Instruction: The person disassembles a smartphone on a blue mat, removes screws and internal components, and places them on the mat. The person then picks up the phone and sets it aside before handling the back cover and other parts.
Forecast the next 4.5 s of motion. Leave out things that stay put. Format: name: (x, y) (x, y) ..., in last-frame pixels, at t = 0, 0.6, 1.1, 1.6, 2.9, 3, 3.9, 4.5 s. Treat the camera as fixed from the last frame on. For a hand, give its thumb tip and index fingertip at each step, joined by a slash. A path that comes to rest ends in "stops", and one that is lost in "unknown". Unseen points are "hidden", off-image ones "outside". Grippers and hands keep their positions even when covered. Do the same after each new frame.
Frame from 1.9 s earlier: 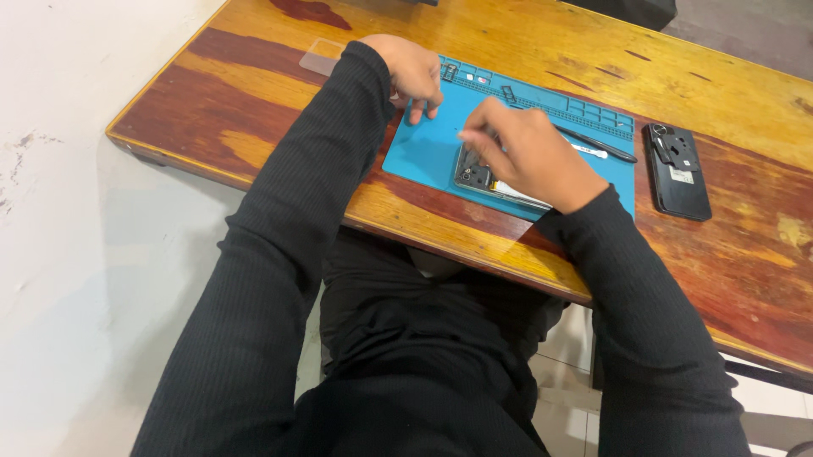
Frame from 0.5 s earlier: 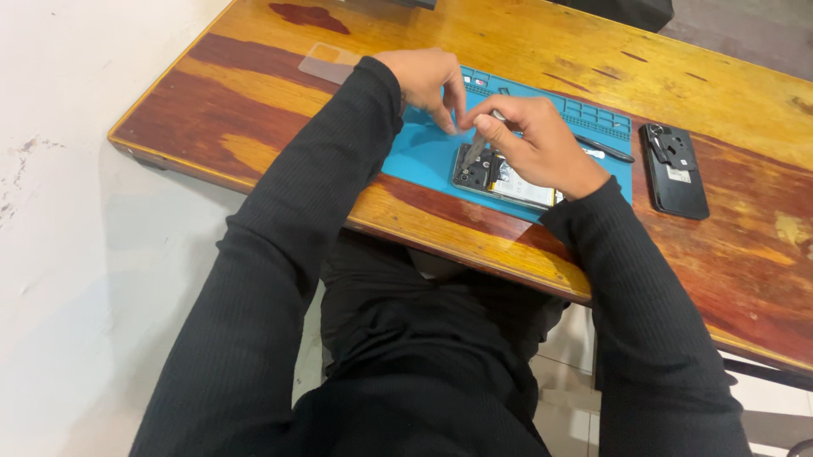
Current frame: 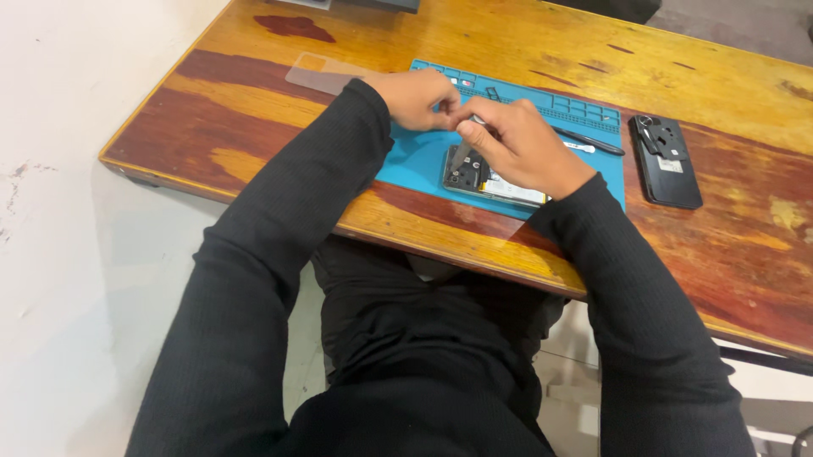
silver precision screwdriver: (466, 143) (468, 146) (470, 147) (530, 84) (539, 79) (539, 79) (554, 68) (521, 121)
left hand: (450, 127)/(449, 121) (456, 108)/(453, 102) (463, 106)/(457, 101) (489, 72)/(473, 95) (491, 58)/(482, 88) (491, 57)/(481, 87) (494, 65)/(489, 84) (466, 166)/(478, 172)
right hand: (460, 127)/(456, 126) (457, 133)/(454, 138) (456, 135)/(464, 140) (508, 75)/(523, 73) (524, 65)/(540, 69) (525, 66)/(542, 69) (555, 51)/(563, 63) (504, 98)/(511, 105)

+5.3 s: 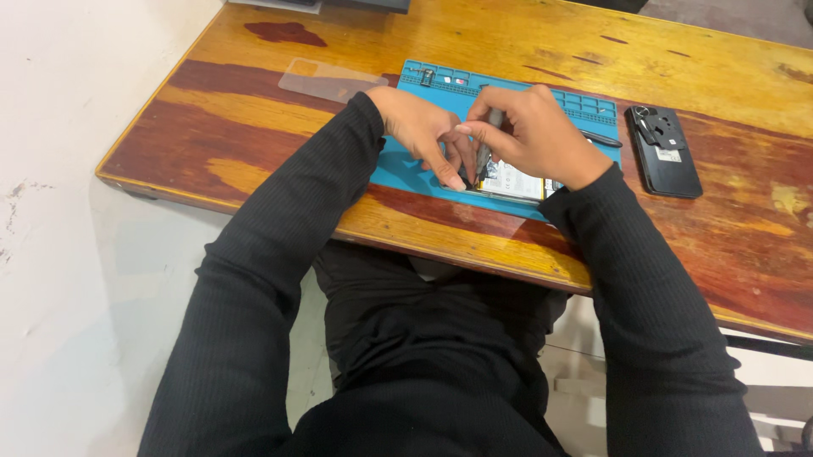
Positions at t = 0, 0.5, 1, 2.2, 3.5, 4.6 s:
silver precision screwdriver: (486, 143) (483, 147) (486, 152) (482, 161) (482, 163) (529, 93)
left hand: (458, 192)/(466, 184) (452, 170)/(461, 162) (451, 131)/(454, 120) (463, 98)/(453, 101) (481, 100)/(467, 123) (490, 88)/(472, 115)
right hand: (464, 129)/(476, 127) (460, 138)/(470, 139) (473, 116)/(482, 151) (463, 119)/(482, 151) (457, 119)/(465, 139) (539, 50)/(531, 72)

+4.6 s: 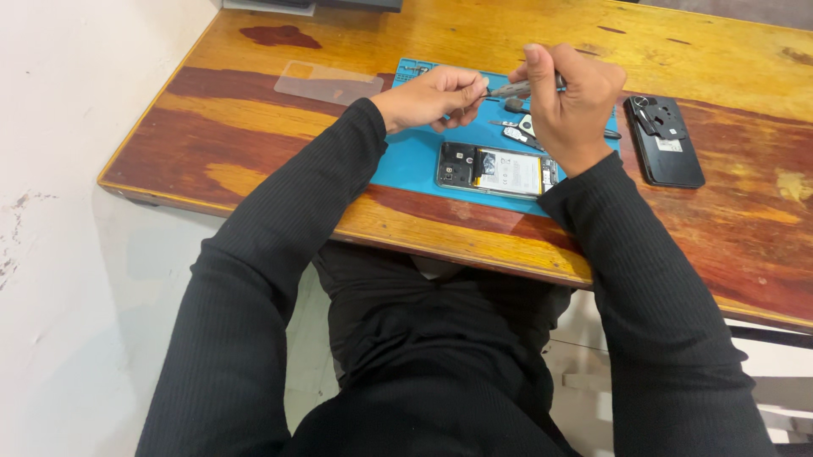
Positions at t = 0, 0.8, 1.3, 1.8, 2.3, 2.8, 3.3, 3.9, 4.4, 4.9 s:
silver precision screwdriver: (523, 88) (525, 84) (541, 79) (528, 93) (482, 125) (479, 129) (472, 136) (460, 142) (459, 144) (467, 127)
left hand: (485, 83)/(468, 111) (488, 80)/(472, 108) (494, 87)/(483, 108) (485, 93)/(478, 128) (454, 156)/(430, 164) (456, 154)/(444, 164) (454, 156)/(432, 163) (441, 122)/(437, 115) (442, 108)/(436, 100) (344, 111)/(333, 45)
right hand: (532, 43)/(525, 65) (539, 42)/(532, 68) (555, 29)/(547, 64) (535, 42)/(529, 77) (466, 88)/(475, 111) (462, 93)/(471, 116) (454, 106)/(465, 120) (447, 99)/(458, 121) (447, 105)/(461, 115) (457, 140)/(452, 120)

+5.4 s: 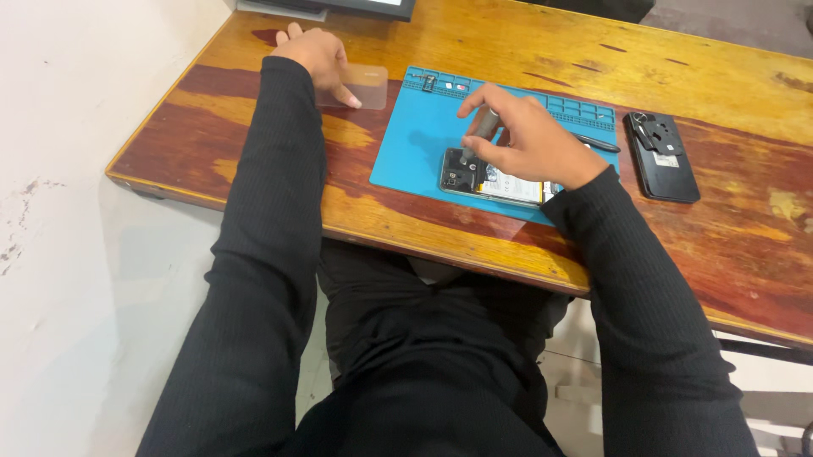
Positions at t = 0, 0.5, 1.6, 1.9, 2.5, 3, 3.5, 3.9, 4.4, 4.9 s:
silver precision screwdriver: (483, 129) (485, 128) (587, 53) (578, 114) (553, 122) (486, 150) (478, 164) stops
clear phone back cover: (346, 85) (377, 45) (435, 93) (435, 95) (430, 99) (426, 99) (417, 99) stops
silver camera lens cover: (537, 139) (537, 139) (537, 139) (537, 140) (526, 139) (461, 169) (454, 183) stops
left hand: (350, 112)/(336, 68) (385, 43)/(367, 39) (441, 102)/(426, 91) stops
right hand: (466, 142)/(464, 116) (463, 133)/(471, 101) (563, 48)/(566, 48) (549, 141)/(566, 124) (535, 150)/(545, 138) (479, 183)/(479, 163) (464, 200)/(461, 172) (459, 197)/(458, 172) (460, 195)/(466, 176) (459, 191)/(464, 177)

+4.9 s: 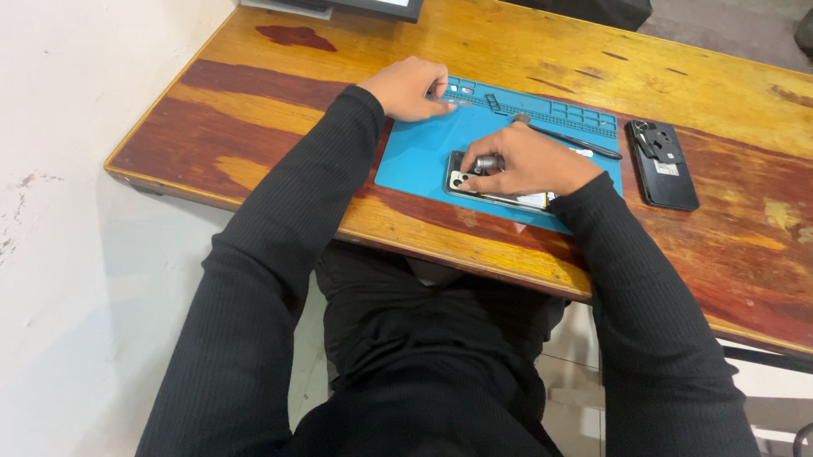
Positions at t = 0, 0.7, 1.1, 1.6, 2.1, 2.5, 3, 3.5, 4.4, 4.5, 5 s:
silver precision screwdriver: (486, 163) (490, 162) (489, 164) (491, 163) (487, 158) (512, 121) (544, 103) (584, 103) (565, 153) (558, 155) (549, 159)
clear phone back cover: (429, 99) (431, 100) (429, 100) (432, 92) (437, 54) (457, 70) (498, 104) (519, 114) (508, 180) stops
left hand: (450, 109)/(429, 96) (449, 112)/(430, 98) (447, 107)/(434, 94) (445, 97)/(445, 90) (451, 26)/(471, 36) outside/(494, 19) (499, 151)/(514, 48) (472, 145)/(500, 69) (467, 194)/(503, 146) (466, 197)/(504, 147) (460, 203)/(483, 156)
right hand: (463, 191)/(469, 179) (469, 192)/(468, 176) (469, 195)/(467, 180) (467, 195)/(469, 181) (461, 183)/(467, 166) (470, 139)/(492, 79) (488, 137)/(516, 60) (544, 147)/(549, 82) (549, 209)/(549, 165) (546, 211)/(547, 167) (539, 215)/(541, 165)

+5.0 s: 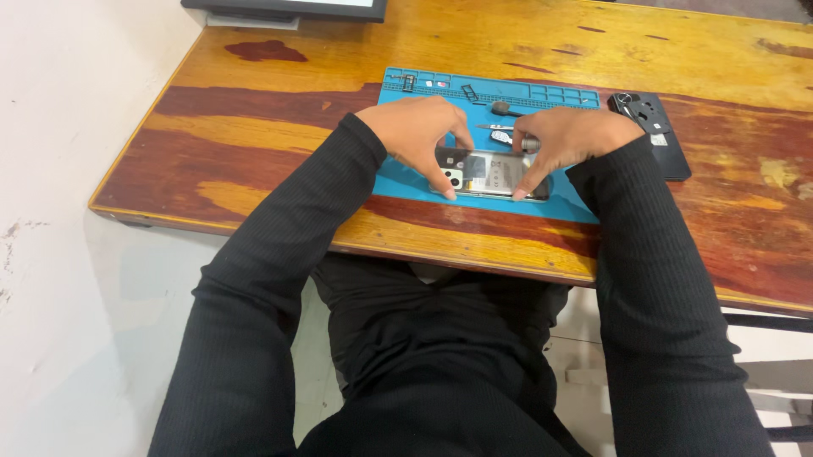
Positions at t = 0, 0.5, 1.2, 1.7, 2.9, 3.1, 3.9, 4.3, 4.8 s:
silver precision screwdriver: (531, 145) (531, 146) (531, 145) (516, 147) (512, 145) (508, 144) (498, 151) (516, 138) (538, 102)
clear phone back cover: (492, 173) (490, 174) (491, 174) (488, 173) (494, 173) (494, 174) (488, 175) (488, 172) (501, 119)
left hand: (444, 200)/(464, 149) (447, 198)/(466, 151) (448, 200)/(467, 151) (454, 195)/(469, 142) (449, 196)/(468, 166) (443, 196)/(465, 162) (434, 207)/(472, 151) (446, 171)/(460, 135) (442, 199)/(444, 159)
right hand: (526, 203)/(525, 152) (525, 203)/(526, 153) (526, 202)/(526, 153) (505, 202)/(506, 157) (506, 202)/(504, 151) (505, 200)/(495, 151) (498, 200)/(488, 153) (502, 173)/(497, 150) (524, 114)/(517, 107)

